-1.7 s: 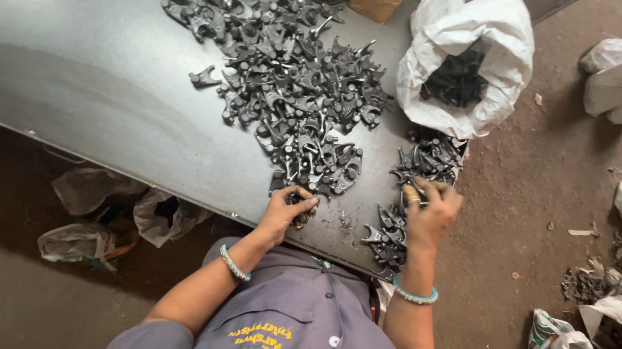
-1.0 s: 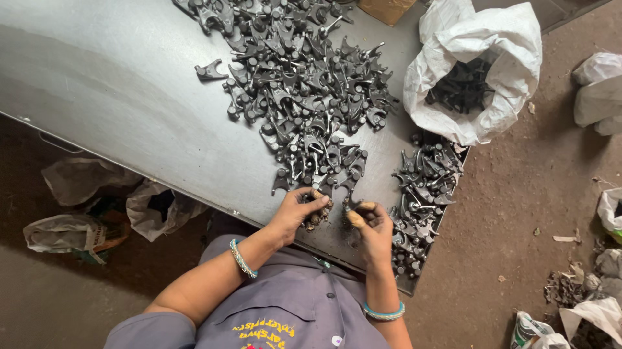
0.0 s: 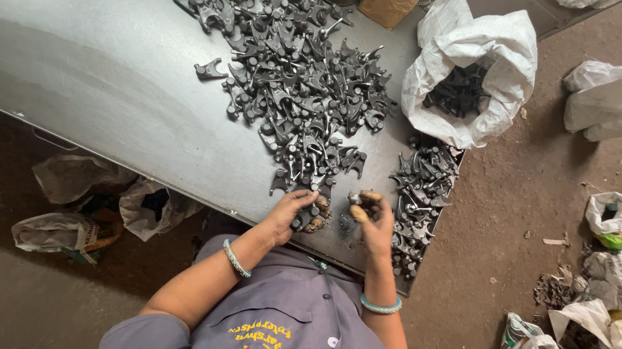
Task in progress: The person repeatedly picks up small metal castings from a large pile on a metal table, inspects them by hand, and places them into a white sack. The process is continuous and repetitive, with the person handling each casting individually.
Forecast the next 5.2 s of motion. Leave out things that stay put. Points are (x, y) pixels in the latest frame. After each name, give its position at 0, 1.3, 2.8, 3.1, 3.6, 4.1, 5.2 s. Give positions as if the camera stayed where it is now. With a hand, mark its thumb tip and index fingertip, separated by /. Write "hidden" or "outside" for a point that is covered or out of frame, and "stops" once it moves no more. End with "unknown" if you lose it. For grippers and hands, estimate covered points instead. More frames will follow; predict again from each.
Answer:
dark metal fork casting: (355, 163) (365, 204) hidden hidden hidden hidden hidden
dark metal fork casting: hidden hidden (341, 207) (344, 212) (342, 214) (342, 214) (431, 195)
left hand: (316, 193)/(320, 198) (323, 188)/(333, 201) (307, 191)/(307, 177) (332, 207)/(328, 208) (329, 203)/(326, 214) (327, 202)/(325, 212) (321, 197)/(330, 179)
right hand: (351, 207)/(362, 195) (372, 206)/(372, 192) (349, 223)/(364, 202) (357, 222)/(362, 198) (362, 216)/(354, 212) (356, 222)/(353, 211) (411, 186)/(425, 185)

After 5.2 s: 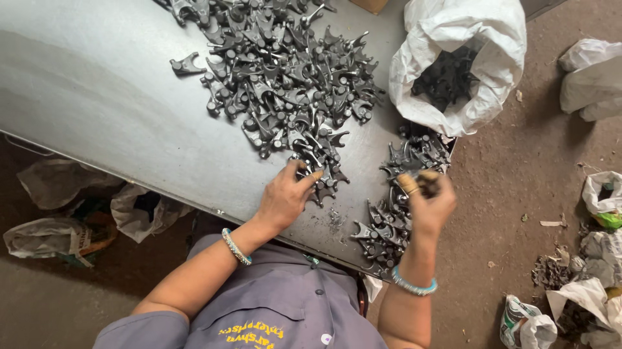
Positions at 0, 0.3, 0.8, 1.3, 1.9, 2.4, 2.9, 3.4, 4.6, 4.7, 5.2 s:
dark metal fork casting: (424, 184) (440, 151) hidden hidden hidden hidden hidden hidden hidden hidden hidden
dark metal fork casting: (305, 172) (303, 167) (287, 175) (306, 182) (336, 188) (327, 203) (340, 211) hidden hidden hidden hidden
handful of metal fork castings: hidden hidden hidden hidden hidden (276, 189) (300, 187) (304, 213) (301, 222) stops
dark metal fork casting: hidden hidden hidden hidden hidden hidden hidden (323, 179) (350, 200) (343, 210) hidden
left hand: (313, 191)/(320, 173) (310, 185)/(314, 174) (281, 179)/(279, 168) (295, 178)/(298, 170) (303, 184)/(298, 172) (286, 197)/(281, 187) (308, 195)/(299, 178) (302, 187)/(310, 199) (305, 200)/(325, 203) (303, 195)/(324, 202) (306, 200)/(321, 206)
right hand: (403, 176)/(418, 174) (438, 155)/(454, 146) (328, 198)/(343, 180) (317, 192)/(329, 178) (349, 203)/(345, 190) (322, 213)/(329, 196) (351, 209)/(346, 195) (329, 190)/(332, 177) (362, 196)/(358, 194) (355, 196)/(348, 196) (335, 186)/(349, 174)

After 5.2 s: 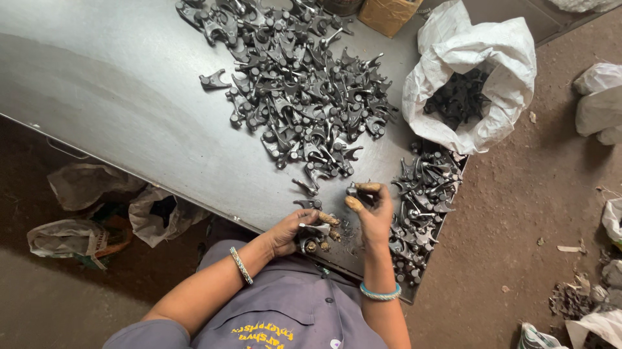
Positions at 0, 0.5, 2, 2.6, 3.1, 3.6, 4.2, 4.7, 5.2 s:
handful of metal fork castings: (313, 236) (313, 233) (321, 228) (286, 212) (324, 218) hidden hidden hidden hidden
dark metal fork casting: (360, 194) (347, 210) hidden hidden hidden hidden hidden hidden hidden
dark metal fork casting: (308, 205) (308, 205) (352, 212) hidden hidden hidden hidden hidden hidden
dark metal fork casting: hidden hidden hidden (346, 204) (371, 214) (462, 151) (345, 192) (352, 210) (349, 216)
left hand: (317, 211)/(332, 218) (311, 204)/(329, 213) (330, 199)/(344, 211) (290, 185)/(308, 188) (332, 189)/(349, 196) (424, 136)/(422, 103) (287, 189)/(287, 136) (317, 197)/(308, 156) (326, 203)/(325, 195)
right hand: (347, 199)/(361, 187) (355, 215)/(357, 205) (361, 222)/(361, 204) (349, 215)/(359, 198) (396, 207)/(380, 207) (452, 136)/(455, 135) (338, 196)/(350, 188) (353, 218)/(362, 207) (363, 210)/(350, 205)

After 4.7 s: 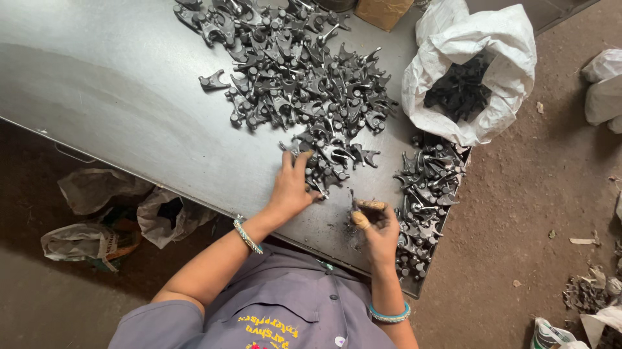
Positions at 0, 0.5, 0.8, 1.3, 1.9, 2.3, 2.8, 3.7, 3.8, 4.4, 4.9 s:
handful of metal fork castings: hidden (316, 201) (298, 214) (291, 208) (289, 198) (280, 198) (267, 193) (293, 184) (301, 192) (319, 198) (308, 214)
left hand: (320, 194)/(310, 153) (328, 199)/(327, 192) (309, 185)/(313, 193) (308, 193)/(308, 189) (297, 176)/(299, 179) (292, 175)/(291, 183) (282, 162)/(283, 177) (315, 188)/(308, 178) (316, 209)/(311, 189) (332, 200)/(329, 190) (314, 179)/(323, 200)
right hand: (357, 214)/(366, 203) (366, 206)/(354, 201) (337, 190)/(342, 171) (330, 204)/(343, 200) (324, 189)/(321, 184) (327, 177)/(316, 172) (300, 196)/(303, 184) (355, 208)/(366, 190) (352, 211)/(364, 188) (360, 216)/(369, 198) (348, 205)/(356, 187)

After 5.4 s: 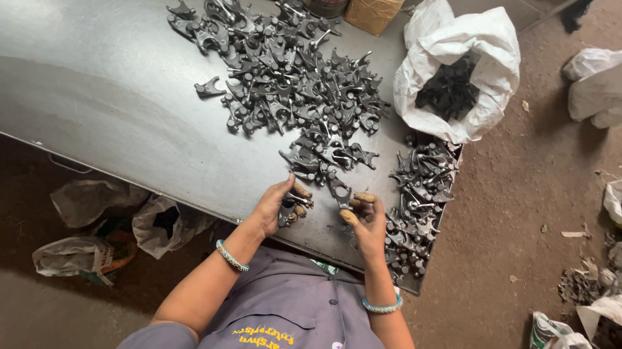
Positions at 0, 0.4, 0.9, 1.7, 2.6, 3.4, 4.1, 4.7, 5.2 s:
handful of metal fork castings: (291, 207) (309, 219) (353, 194) hidden hidden hidden hidden hidden hidden
dark metal fork casting: (339, 189) (340, 210) hidden hidden hidden hidden hidden hidden hidden
dark metal fork casting: hidden hidden hidden (332, 186) (342, 213) hidden hidden hidden hidden
handful of metal fork castings: hidden hidden hidden hidden hidden (313, 224) (300, 189) (322, 216) (299, 197)
dark metal fork casting: hidden hidden hidden hidden hidden (337, 197) (359, 208) (331, 210) hidden
left hand: (291, 174)/(304, 193) (319, 192)/(332, 198) (367, 178)/(367, 177) (285, 175)/(289, 147) (332, 216)/(334, 201) (321, 206)/(327, 216) (314, 187)/(309, 184) (313, 188)/(331, 205) (308, 186)/(316, 186)
right hand: (344, 211)/(356, 194) (365, 210)/(351, 206) (372, 200)/(376, 194) (319, 194)/(332, 175) (357, 224)/(357, 208) (338, 212)/(349, 194) (373, 216)/(367, 208) (347, 216)/(347, 206) (340, 220)/(354, 208)

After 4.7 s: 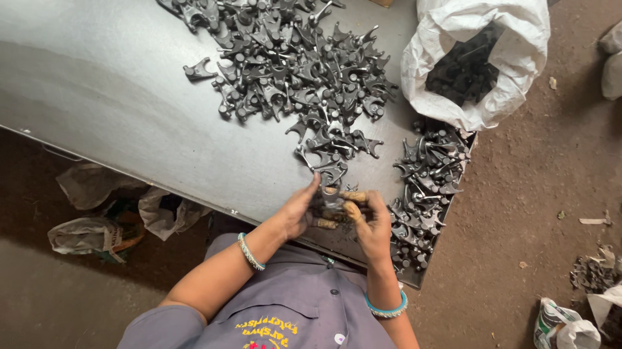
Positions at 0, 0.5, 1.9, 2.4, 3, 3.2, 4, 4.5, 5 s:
handful of metal fork castings: (324, 204) (300, 185) (303, 204) (318, 217) (312, 211) (292, 187) (316, 210) (324, 218) (448, 81)
dark metal fork casting: hidden (346, 200) (347, 203) (363, 209) (333, 205) hidden hidden hidden hidden
dark metal fork casting: (333, 174) (333, 174) (333, 174) (333, 174) (333, 174) (333, 174) (348, 207) (359, 209) hidden
left hand: (315, 175)/(334, 193) (309, 173)/(318, 173) (312, 175)/(321, 187) (335, 190)/(343, 198) (319, 184)/(331, 194) (294, 166)/(302, 172) (334, 205)/(331, 205) (330, 193)/(341, 206) (451, 85)/(445, 76)
right hand: (349, 205)/(350, 195) (342, 208)/(358, 196) (339, 216)/(361, 199) (372, 212)/(373, 203) (346, 210)/(351, 200) (344, 205)/(360, 186) (368, 204)/(358, 200) (343, 219)/(349, 207) (396, 211)/(410, 201)

